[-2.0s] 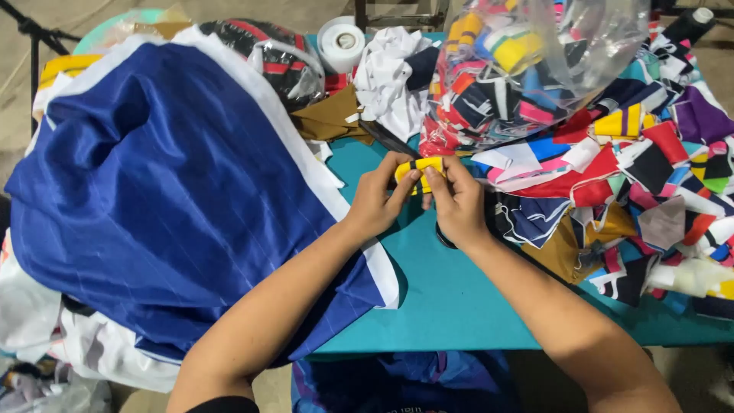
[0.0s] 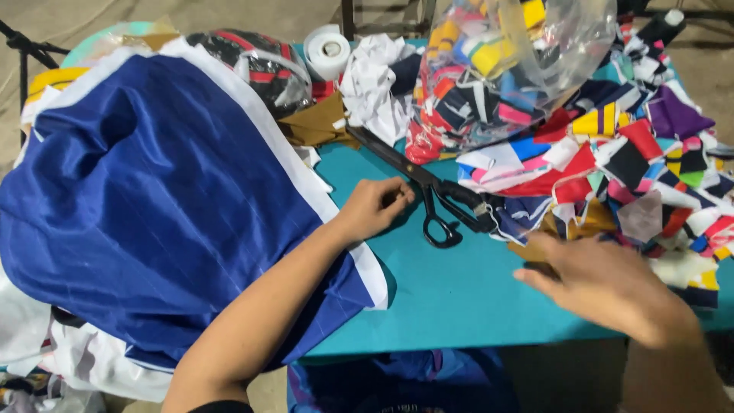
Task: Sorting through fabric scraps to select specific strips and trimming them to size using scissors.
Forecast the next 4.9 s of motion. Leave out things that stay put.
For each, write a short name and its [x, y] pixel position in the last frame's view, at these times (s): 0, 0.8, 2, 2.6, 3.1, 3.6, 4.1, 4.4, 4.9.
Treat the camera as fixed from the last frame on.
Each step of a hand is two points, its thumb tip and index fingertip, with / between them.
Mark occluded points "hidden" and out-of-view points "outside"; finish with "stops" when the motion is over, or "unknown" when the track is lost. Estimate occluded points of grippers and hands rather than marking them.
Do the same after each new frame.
blue, black and pink striped fabric strip: [514, 157] [514, 157] [420, 170] [454, 173] [397, 203] [392, 190] [399, 199] [406, 181] [414, 186]
left hand: [409, 199]/[411, 204] [438, 201]/[436, 199] [345, 150]/[342, 158] [360, 165]/[361, 171] [362, 164]/[353, 162] [344, 157]/[339, 156] [368, 180]/[369, 179] [360, 182]/[367, 160] [329, 159]/[334, 156]
right hand: [521, 250]/[524, 213] [528, 247]/[524, 238] [484, 206]/[467, 181] [391, 198]/[394, 195] [404, 197]/[404, 207] [421, 169]/[421, 181] [431, 165]/[428, 174] [438, 161]/[433, 166] [492, 149]/[491, 147]

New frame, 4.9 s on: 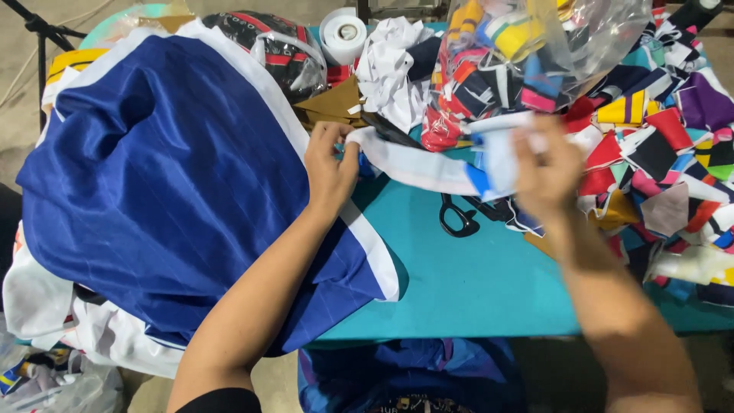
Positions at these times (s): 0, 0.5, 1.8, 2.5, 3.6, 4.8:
blue, black and pink striped fabric strip: [436, 170] [493, 211] [470, 125] [377, 193] [422, 179] [384, 184]
left hand: [350, 140]/[354, 137] [403, 176]/[393, 185] [398, 165]/[417, 177] [358, 142]/[358, 128] [381, 161]/[377, 156] [348, 130]/[351, 156]
right hand: [521, 133]/[520, 130] [581, 159]/[587, 113] outside [416, 185]/[398, 177] [417, 151]/[406, 139] [382, 193]/[386, 184]

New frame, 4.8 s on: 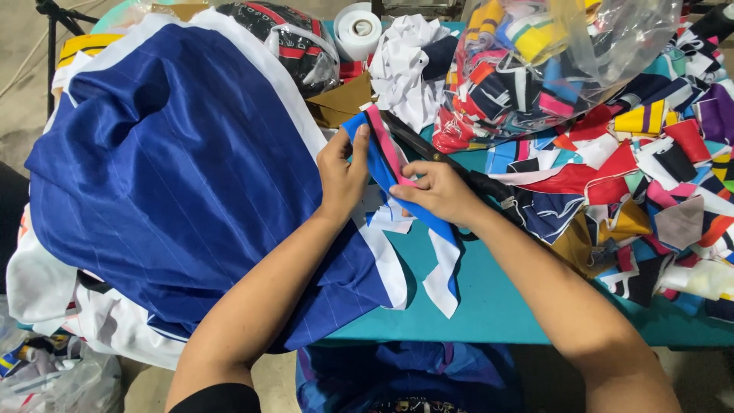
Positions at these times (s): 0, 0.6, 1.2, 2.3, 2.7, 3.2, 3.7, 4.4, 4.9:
blue, black and pink striped fabric strip: [396, 184] [416, 196] [393, 184] [425, 189] [432, 184] [431, 177] [435, 193] [418, 175] [428, 186]
left hand: [363, 128]/[365, 154] [396, 162]/[395, 159] [375, 136]/[363, 137] [382, 140]/[373, 159] [393, 141]/[367, 155] [382, 150]/[384, 126] [414, 183]/[427, 165] [379, 145]/[387, 133] [411, 189]/[419, 178]
right hand: [393, 192]/[397, 184] [390, 184]/[387, 177] [404, 208]/[421, 220] [432, 184]/[426, 189] [441, 177]/[431, 185] [442, 175]/[432, 175] [433, 196]/[421, 196] [428, 198]/[422, 205] [430, 190]/[420, 191]

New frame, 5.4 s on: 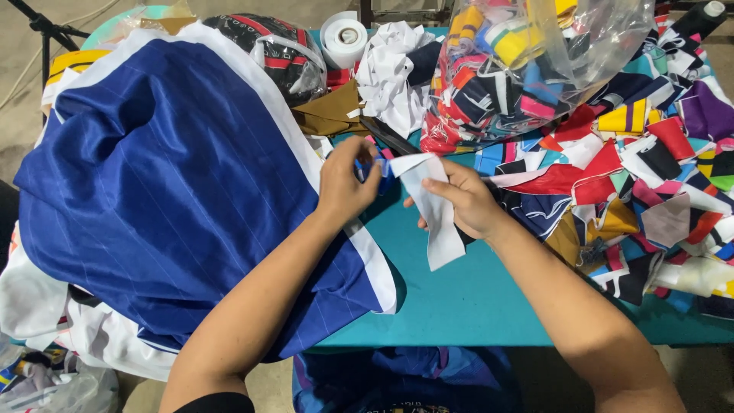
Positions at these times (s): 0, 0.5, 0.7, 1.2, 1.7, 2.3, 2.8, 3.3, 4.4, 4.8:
blue, black and pink striped fabric strip: [413, 184] [408, 188] [401, 182] [395, 180] [396, 185] [399, 181] [396, 180] [399, 184] [397, 174] [393, 167]
left hand: [379, 163]/[375, 155] [391, 164]/[379, 193] [377, 152]/[374, 179] [370, 153]/[375, 157] [381, 159]/[381, 167] [405, 184]/[392, 202] [403, 198]/[401, 203] [400, 196]/[389, 202] [400, 194]/[407, 156] [388, 173]/[385, 140]
right hand: [423, 182]/[413, 180] [412, 200]/[397, 187] [409, 200]/[395, 196] [407, 201]/[405, 174] [449, 208]/[434, 146] [408, 187]/[401, 166] [408, 185]/[400, 175] [429, 168]/[414, 165] [423, 175]/[407, 172] [428, 179]/[405, 183]

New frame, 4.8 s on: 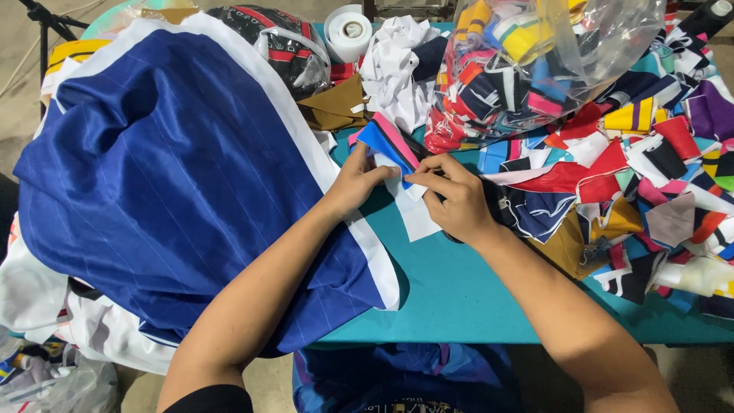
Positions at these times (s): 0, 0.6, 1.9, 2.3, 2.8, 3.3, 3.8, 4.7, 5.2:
blue, black and pink striped fabric strip: [396, 163] [384, 161] [408, 150] [410, 164] [403, 165] [407, 157] [412, 158] [402, 162] [398, 158]
left hand: [390, 169]/[387, 136] [388, 160]/[371, 132] [386, 146]/[383, 156] [415, 180]/[404, 155] [411, 182]/[414, 175] [392, 155]/[396, 151] [388, 156]/[395, 152] [398, 161]/[407, 173] [405, 170]/[409, 184]
right hand: [431, 176]/[408, 179] [423, 191]/[409, 182] [436, 154]/[438, 157] [425, 170]/[423, 169] [413, 189]/[409, 169] [426, 169]/[423, 164] [438, 168]/[436, 160] [422, 179]/[414, 171] [414, 180]/[423, 175]

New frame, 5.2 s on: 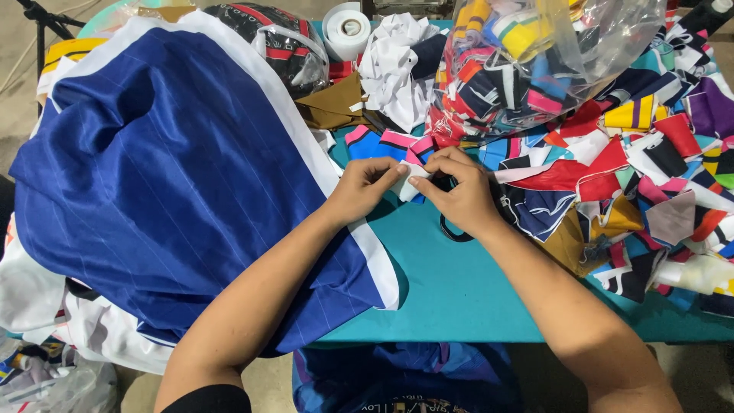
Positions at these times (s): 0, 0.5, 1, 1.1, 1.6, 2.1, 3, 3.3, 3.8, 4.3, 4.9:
blue, black and pink striped fabric strip: [398, 155] [396, 152] [411, 153] [409, 151] [382, 158] [379, 157] [399, 168] [406, 172] [410, 175] [422, 191] [423, 173]
left hand: [405, 167]/[409, 181] [411, 171]/[415, 180] [420, 174]/[427, 170] [431, 187]/[438, 185] [344, 110]/[349, 106] [304, 106]/[312, 106] [289, 108]/[304, 109] [314, 128]/[328, 129] [292, 102]/[300, 94] [266, 99]/[279, 95] [263, 105]/[279, 89]
right hand: [414, 177]/[423, 172] [414, 180]/[426, 179] [412, 187]/[415, 180] [411, 186]/[413, 186] [402, 203]/[419, 202] [410, 195]/[421, 191] [466, 207]/[454, 196] [476, 205]/[471, 206] [503, 224]/[484, 218] [562, 264]/[552, 261] [551, 225]/[552, 230]

